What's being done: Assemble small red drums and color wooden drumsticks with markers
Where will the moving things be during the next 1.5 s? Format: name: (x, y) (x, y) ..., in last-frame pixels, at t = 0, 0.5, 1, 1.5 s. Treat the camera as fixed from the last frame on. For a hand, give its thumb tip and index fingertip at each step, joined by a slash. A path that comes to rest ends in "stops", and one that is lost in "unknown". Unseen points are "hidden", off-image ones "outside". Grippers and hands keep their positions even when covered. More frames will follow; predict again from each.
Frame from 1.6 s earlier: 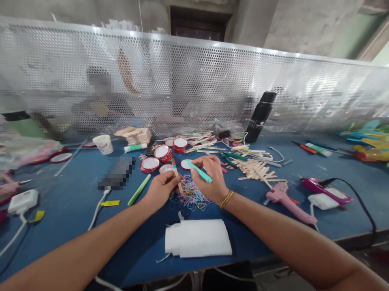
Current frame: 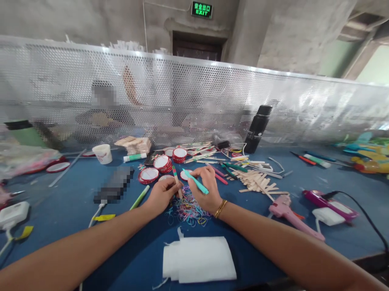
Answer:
teal marker: (196, 182) (191, 189) stops
right hand: (190, 179)/(190, 179) (185, 187)/(186, 186) stops

